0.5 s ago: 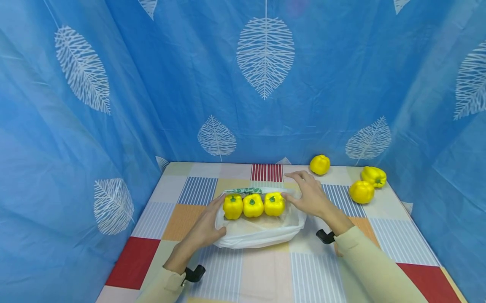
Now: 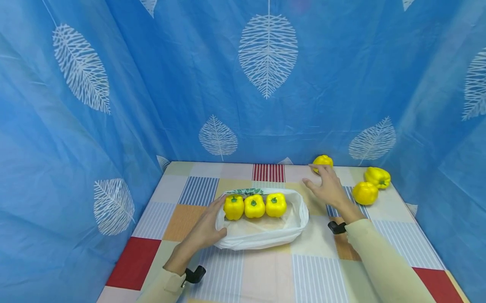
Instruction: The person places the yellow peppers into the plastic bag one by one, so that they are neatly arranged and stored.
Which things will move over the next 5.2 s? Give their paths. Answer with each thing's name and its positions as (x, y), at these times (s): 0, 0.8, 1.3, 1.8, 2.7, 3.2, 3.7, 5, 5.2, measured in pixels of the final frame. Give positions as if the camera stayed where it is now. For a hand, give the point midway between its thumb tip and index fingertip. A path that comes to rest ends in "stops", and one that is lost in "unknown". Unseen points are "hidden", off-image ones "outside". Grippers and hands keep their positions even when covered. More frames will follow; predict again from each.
yellow bell pepper: (323, 163) (323, 163) (321, 165) (320, 166) (323, 173) (327, 175) (329, 178) (306, 187) (299, 186)
right hand: (310, 173) (329, 162) (329, 163) (328, 166) (330, 172) (333, 173) (332, 174) (308, 186) (301, 186)

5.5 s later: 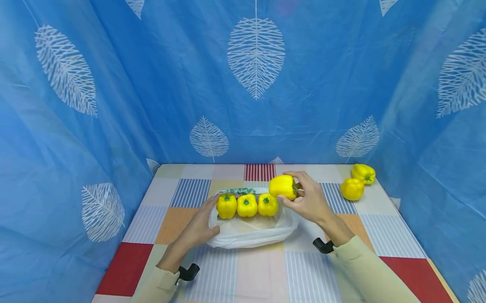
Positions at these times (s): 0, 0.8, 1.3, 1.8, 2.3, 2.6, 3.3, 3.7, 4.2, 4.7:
yellow bell pepper: (283, 187) (258, 201) (242, 216) (235, 223) (229, 226) stops
right hand: (283, 186) (259, 201) (241, 216) (233, 223) (232, 228) (228, 227) (234, 235) (232, 232) (238, 232) (240, 233)

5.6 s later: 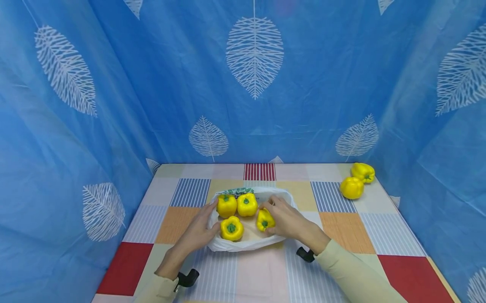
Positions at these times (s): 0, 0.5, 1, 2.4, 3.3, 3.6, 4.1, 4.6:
yellow bell pepper: (265, 220) (265, 215) (267, 209) (270, 206) (265, 211) stops
right hand: (264, 222) (262, 215) (267, 208) (272, 204) (326, 179) (347, 176) (360, 181) (358, 184)

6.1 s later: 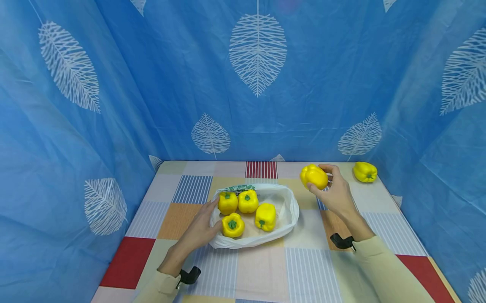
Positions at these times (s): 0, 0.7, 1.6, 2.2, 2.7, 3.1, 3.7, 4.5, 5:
yellow bell pepper: (314, 177) (281, 194) (256, 215) (255, 220) stops
right hand: (317, 175) (281, 193) (255, 215) (254, 222) (253, 225) (254, 227) (275, 197) (345, 167) (365, 168)

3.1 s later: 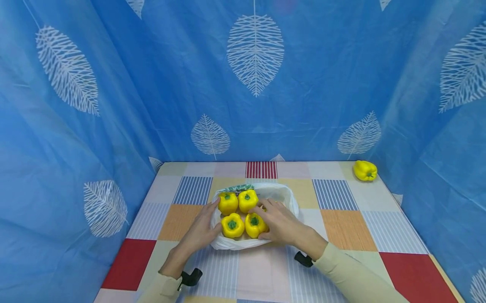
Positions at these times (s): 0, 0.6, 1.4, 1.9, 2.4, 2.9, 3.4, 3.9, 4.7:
yellow bell pepper: (365, 171) (365, 171) (365, 171) (362, 169) (363, 170) (363, 169) (360, 170) (344, 171) (321, 172)
right hand: (254, 227) (275, 197) (344, 166) (365, 166) (369, 170) (370, 172) (370, 171) (356, 168) (328, 168)

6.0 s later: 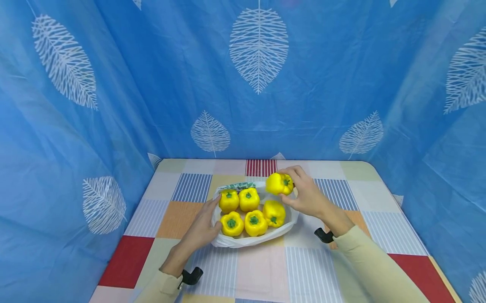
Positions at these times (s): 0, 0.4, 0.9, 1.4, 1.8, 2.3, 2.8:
yellow bell pepper: (279, 184) (269, 192) stops
right hand: (281, 185) (269, 192) (269, 190) (269, 192) (268, 193) (269, 194) (273, 216)

